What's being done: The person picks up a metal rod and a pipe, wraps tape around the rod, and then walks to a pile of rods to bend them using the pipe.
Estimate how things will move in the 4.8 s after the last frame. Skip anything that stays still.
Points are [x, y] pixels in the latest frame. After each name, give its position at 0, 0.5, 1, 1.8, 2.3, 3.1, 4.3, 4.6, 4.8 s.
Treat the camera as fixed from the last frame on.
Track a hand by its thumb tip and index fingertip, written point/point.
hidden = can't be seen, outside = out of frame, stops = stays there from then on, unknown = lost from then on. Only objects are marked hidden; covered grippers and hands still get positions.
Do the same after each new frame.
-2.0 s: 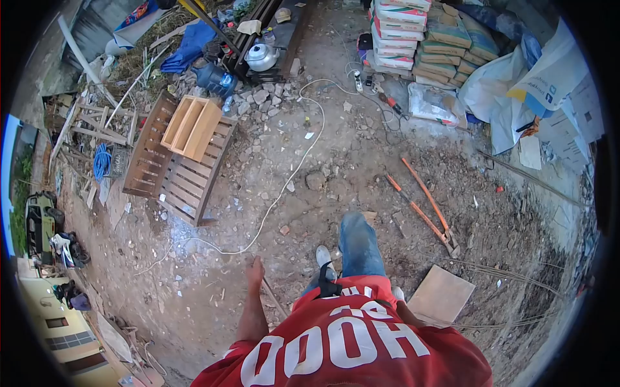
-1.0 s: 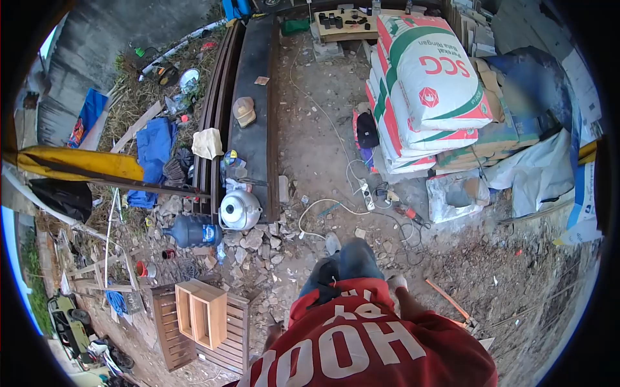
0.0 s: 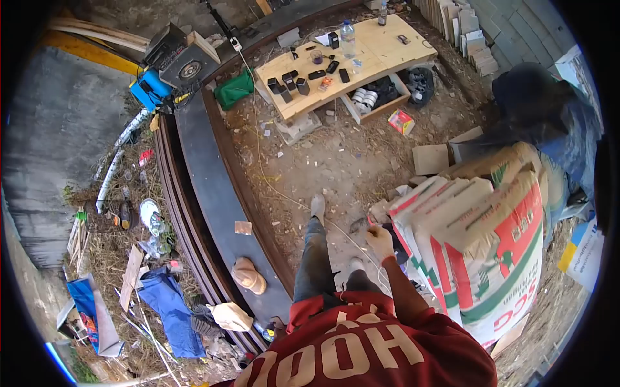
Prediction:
wooden stick: [296, 296] [259, 156] [331, 118] [327, 109] [326, 108] [334, 100] [338, 101] [337, 100] [334, 98]
long metal nail: hidden hidden hidden hidden hidden [357, 94] [336, 99] stops
left hand: [293, 319]/[291, 325] [272, 151]/[264, 159] [336, 118]/[332, 122] [332, 107]/[328, 110] [331, 105]/[329, 108] [337, 104]/[338, 100] [339, 106]/[340, 100] [338, 104]/[339, 100] [335, 100]/[338, 96]
right hand: [367, 234]/[368, 234] [386, 195]/[386, 199] [356, 102]/[356, 101] [346, 93]/[346, 89] [345, 90]/[347, 85] [353, 95]/[353, 94] [341, 96]/[340, 92] stops

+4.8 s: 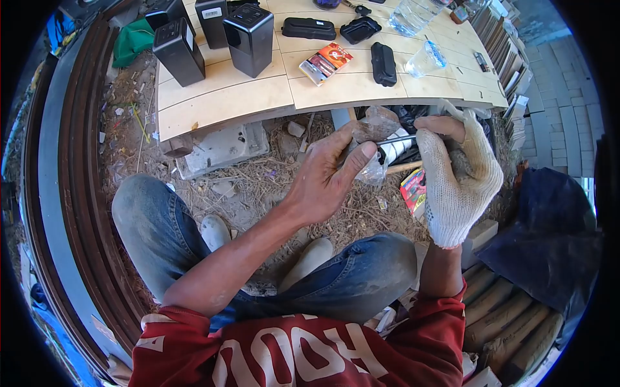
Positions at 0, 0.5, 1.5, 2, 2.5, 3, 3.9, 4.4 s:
wooden stick: [370, 132] [368, 121] [368, 127] [375, 131] [371, 126] [371, 125] [416, 151] hidden
long metal nail: [397, 139] [393, 119] [386, 131] [409, 153] [394, 125] [391, 126] [561, 118] hidden
left hand: [379, 148]/[383, 129] [374, 137]/[377, 128] [365, 154]/[354, 124] [369, 159]/[363, 126] [371, 153]/[365, 123] [372, 147]/[369, 125] [466, 181]/[452, 180] unknown
right hand: [420, 135]/[434, 112] [412, 115]/[425, 95] [452, 146]/[461, 118] [409, 153]/[414, 138] [417, 122]/[438, 101] [404, 116]/[417, 97] [562, 180]/[575, 124] unknown

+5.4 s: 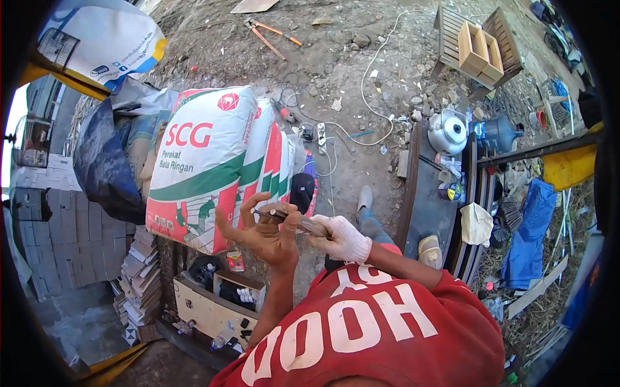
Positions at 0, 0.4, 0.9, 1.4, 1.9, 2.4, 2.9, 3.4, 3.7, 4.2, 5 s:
wooden stick: [302, 223] [349, 120] [351, 13] outside outside outside outside outside outside hidden hidden
long metal nail: [269, 215] [337, 91] outside outside outside hidden hidden hidden hidden hidden hidden
left hand: [292, 212]/[232, 197] [350, 99]/[321, 73] [343, 2]/outside outside outside outside outside outside outside outside outside
right hand: [310, 243]/[308, 232] [346, 151]/[347, 150] [357, 29]/[358, 26] outside outside outside outside outside outside outside outside

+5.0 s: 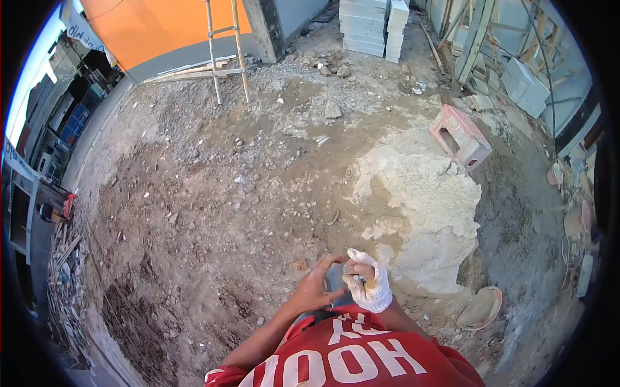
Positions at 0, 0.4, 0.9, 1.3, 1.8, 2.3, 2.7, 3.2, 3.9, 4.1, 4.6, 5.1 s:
wooden stick: hidden [329, 136] [318, 82] [348, 41] [361, 19] [396, 18] [411, 11] [426, 11] [422, 2] outside outside outside
long metal nail: hidden [345, 114] [357, 55] [362, 29] [393, 24] [400, 11] [415, 10] [428, 10] outside outside outside outside
left hand: [347, 288]/[344, 262] [331, 143]/[330, 141] [323, 82]/[319, 87] [355, 40]/[350, 45] [389, 23]/[385, 30] [397, 16]/[396, 20] [413, 9]/[411, 12] [428, 9]/[428, 13] [424, 0]/[423, 4] outside/[423, 0] outside outside
right hand: [344, 278]/[352, 259] [330, 118]/[344, 105] [326, 56]/[333, 48] [363, 30]/[366, 28] [393, 24]/[400, 24] [399, 10]/[401, 10] [413, 10]/[415, 10] [428, 10]/[429, 10] outside outside outside outside

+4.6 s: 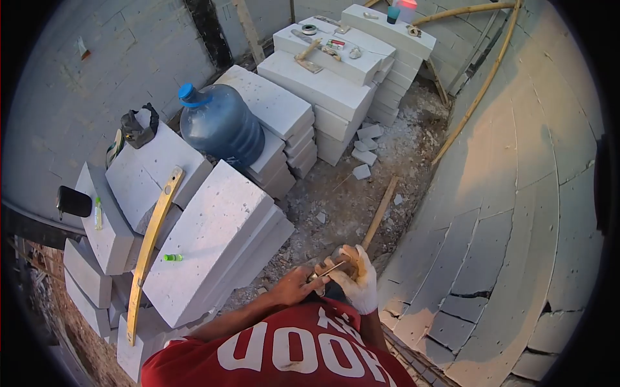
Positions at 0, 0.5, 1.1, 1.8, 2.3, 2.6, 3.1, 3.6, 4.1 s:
wooden stick: [320, 274] [314, 176] [288, 110] [281, 64] [260, 18] [264, 33] [258, 39] [252, 33] [263, 30]
long metal nail: [329, 270] [321, 161] [302, 111] [283, 64] [253, 17] [258, 34] [254, 37] [251, 29] [263, 23]
hatchet with wooden handle: [332, 23] [332, 23] [332, 23] [334, 24] [335, 25] [338, 30] [334, 30] outside outside
left hand: [326, 283]/[317, 282] [324, 176]/[322, 194] [288, 100]/[294, 116] [287, 52]/[294, 74] [266, 8]/[271, 29] [268, 27]/[268, 33] [262, 32]/[261, 37] [260, 31]/[256, 31] [269, 26]/[268, 33]
right hand: [334, 272]/[342, 251] [326, 152]/[318, 132] [350, 30]/[349, 33] [338, 26]/[336, 25] [342, 27]/[340, 28] [344, 32]/[338, 32] [339, 28]/[333, 31] [325, 2]/outside outside/[310, 3]

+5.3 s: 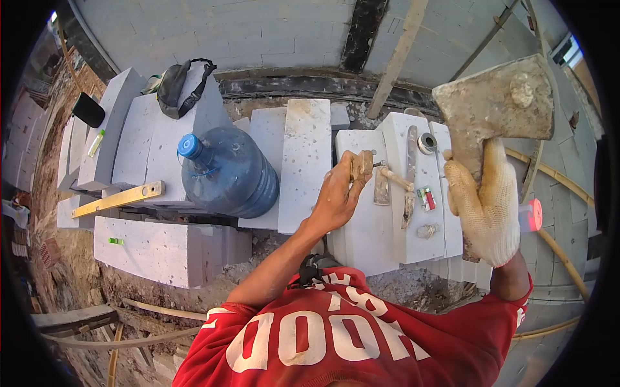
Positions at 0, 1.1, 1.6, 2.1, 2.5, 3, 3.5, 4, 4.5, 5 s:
long metal nail: [378, 164] [372, 159] [376, 158] [376, 163] [373, 165] [375, 162] [373, 162] [370, 163] [368, 164] [364, 159]
hatchet with wooden handle: [481, 126] [485, 129] [425, 149] [425, 148] [441, 137] [442, 157] [436, 146] [410, 163] [445, 144] [414, 161]
left hand: [368, 173]/[358, 171] [368, 165]/[357, 176] [372, 168]/[361, 175] [375, 161]/[368, 166] [374, 163]/[369, 167] [373, 164]/[371, 166] [374, 161]/[373, 164] [373, 166]/[373, 167] [371, 166]/[372, 165] [372, 161]/[369, 161]
right hand: [457, 164]/[468, 140] [457, 154]/[449, 143] [425, 184]/[431, 164] [421, 186]/[428, 170] [427, 182]/[434, 168] [431, 185]/[437, 181] [423, 187]/[429, 183] [418, 188]/[425, 180] [423, 190]/[429, 182] [415, 192]/[423, 182]

